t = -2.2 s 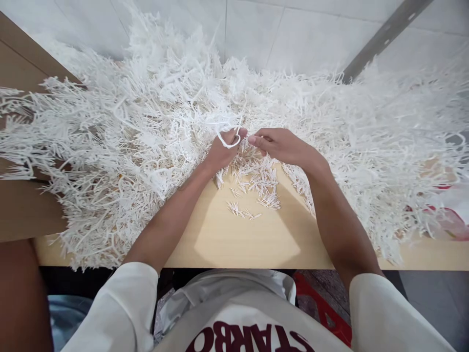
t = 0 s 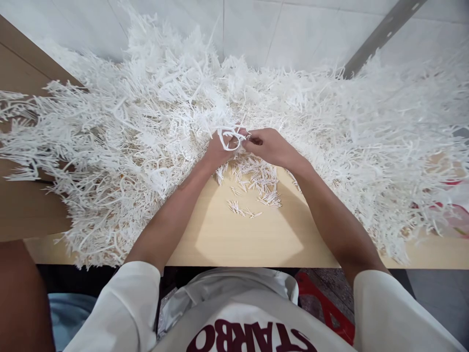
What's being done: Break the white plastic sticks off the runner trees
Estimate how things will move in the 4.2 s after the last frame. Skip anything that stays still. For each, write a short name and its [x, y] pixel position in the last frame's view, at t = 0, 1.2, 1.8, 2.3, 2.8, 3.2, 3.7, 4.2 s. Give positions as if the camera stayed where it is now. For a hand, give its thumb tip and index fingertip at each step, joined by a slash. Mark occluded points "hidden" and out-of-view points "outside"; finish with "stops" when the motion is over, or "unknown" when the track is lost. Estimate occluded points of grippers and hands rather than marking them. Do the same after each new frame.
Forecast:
white plastic runner tree: [230, 140] [223, 131] [225, 132] [219, 126] [223, 129] [219, 127] [220, 128] [219, 131]
left hand: [245, 135]/[243, 138] [237, 121]/[239, 129] [242, 124]/[240, 138] [234, 118]/[234, 128] [241, 122]/[239, 134] [235, 116]/[237, 128] [236, 118]/[235, 134] [235, 118]/[234, 136]
right hand: [245, 143]/[256, 151] [241, 182]/[249, 187] [236, 143]/[241, 149] [234, 190]/[244, 195] [237, 143]/[242, 155] [236, 153]/[247, 161] [238, 144]/[246, 155] [234, 164]/[242, 166]

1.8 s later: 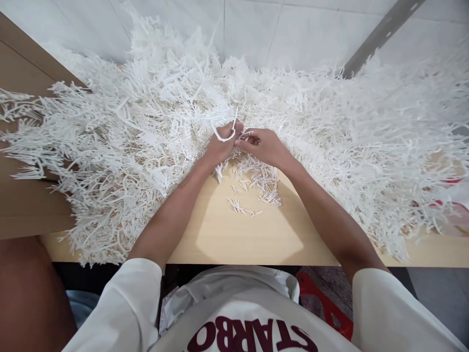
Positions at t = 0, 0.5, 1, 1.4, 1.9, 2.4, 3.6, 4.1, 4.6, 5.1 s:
white plastic runner tree: [226, 131] [219, 126] [224, 129] [220, 126] [220, 127] [219, 130] [225, 130] [210, 102] hidden hidden
white plastic runner tree with sticks: hidden hidden hidden hidden hidden hidden hidden hidden [268, 115] [264, 126]
left hand: [242, 123]/[240, 137] [235, 118]/[234, 127] [241, 121]/[239, 134] [235, 116]/[237, 127] [237, 117]/[236, 133] [236, 117]/[235, 136] [247, 120]/[245, 123] [227, 86]/[225, 92] [246, 112]/[232, 79] [266, 109]/[258, 134]
right hand: [236, 142]/[242, 148] [235, 188]/[245, 193] [237, 142]/[242, 154] [237, 152]/[247, 159] [238, 143]/[246, 154] [234, 163]/[242, 165] [241, 142]/[244, 149] [260, 119]/[262, 127] [291, 87]/[287, 108] [265, 108]/[271, 115]

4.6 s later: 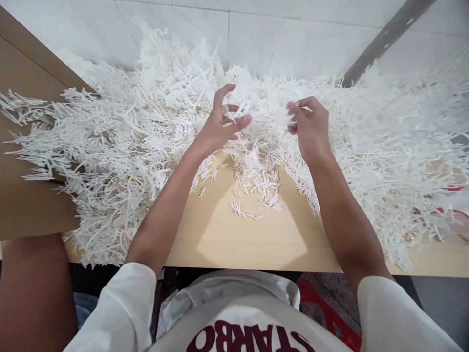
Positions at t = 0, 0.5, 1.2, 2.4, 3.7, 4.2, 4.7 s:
white plastic runner tree with sticks: [270, 122] [266, 133] [246, 136] [241, 134] [249, 140] [248, 144] [245, 137]
left hand: [248, 119]/[236, 88] [268, 117]/[260, 140] [249, 120]/[245, 125] [251, 119]/[235, 125] [264, 128]/[248, 128] [260, 129]/[245, 131] [257, 120]/[239, 127]
right hand: [292, 97]/[288, 115] [267, 116]/[273, 122] [244, 149]/[256, 157] [245, 176]/[260, 185] [258, 147]/[262, 147] [253, 157]/[260, 161] [252, 141]/[260, 152]

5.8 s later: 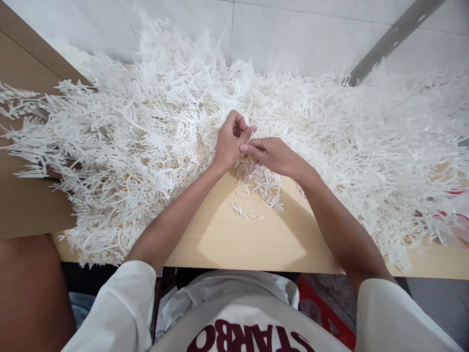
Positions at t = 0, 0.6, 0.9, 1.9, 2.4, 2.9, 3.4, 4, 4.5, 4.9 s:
white plastic runner tree with sticks: [249, 139] [246, 140] [249, 137] [262, 139] [263, 140] [259, 141] [257, 146] [260, 137] [259, 140] [278, 140]
left hand: [261, 125]/[245, 128] [252, 121]/[239, 127] [257, 120]/[244, 125] [265, 131]/[260, 133] [265, 139]/[258, 145] [263, 132]/[256, 137] [252, 132]/[250, 139] [266, 137]/[258, 138] [251, 147]/[258, 152] [238, 144]/[244, 150]
right hand: [241, 147]/[251, 162] [238, 166]/[244, 177] [247, 158]/[251, 160] [259, 133]/[264, 141] [265, 144]/[271, 150] [256, 136]/[269, 149] [258, 165]/[278, 170] [256, 137]/[267, 149] [261, 151]/[277, 157] [267, 146]/[285, 152]

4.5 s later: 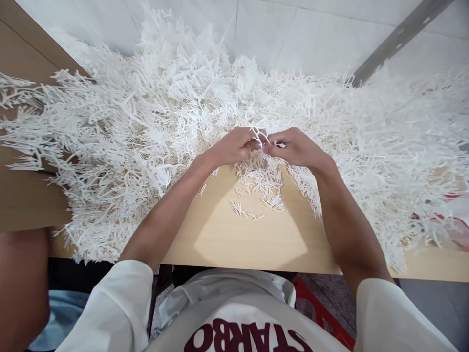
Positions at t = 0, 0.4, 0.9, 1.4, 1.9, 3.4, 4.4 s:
white plastic runner tree with sticks: [261, 138] [281, 139] [268, 130] [260, 133] [255, 154] [271, 128] [284, 126]
left hand: [252, 146]/[259, 150] [239, 142]/[245, 148] [257, 113]/[257, 118] [265, 137]/[254, 140] [247, 150]/[247, 158] [278, 138]/[265, 139] [241, 123]/[244, 129]
right hand: [263, 149]/[279, 156] [269, 144]/[287, 151] [260, 133]/[267, 143] [266, 134]/[272, 147] [262, 155]/[276, 160] [267, 137]/[278, 144] [276, 130]/[281, 145]

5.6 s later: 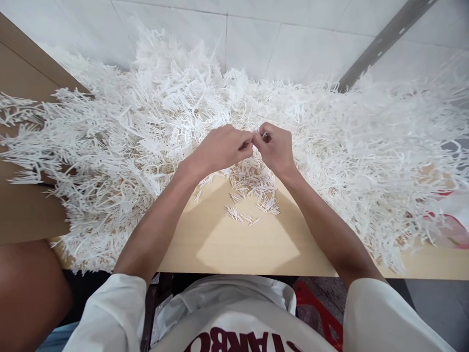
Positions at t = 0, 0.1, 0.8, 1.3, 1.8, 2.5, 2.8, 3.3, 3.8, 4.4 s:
white plastic runner tree with sticks: [262, 138] [275, 131] [285, 116] hidden hidden hidden hidden hidden hidden hidden
branched white plastic runner tree: hidden hidden hidden [253, 140] [251, 116] [247, 120] [244, 117] [241, 117] [223, 118] [234, 118]
left hand: [245, 149]/[240, 158] [247, 155]/[238, 163] [245, 131]/[249, 134] [266, 150]/[261, 139] [222, 74]/[240, 96] [231, 86]/[227, 100] [229, 91]/[233, 94] [239, 110]/[243, 121] [240, 107]/[240, 104] [267, 130]/[255, 102]
right hand: [256, 133]/[264, 141] [272, 128]/[279, 135] [275, 116]/[272, 116] [301, 100]/[279, 95] [255, 138]/[259, 109] [297, 103]/[291, 105] [277, 134]/[271, 117] [277, 121]/[276, 121] [270, 127]/[262, 115] [277, 116]/[277, 120]

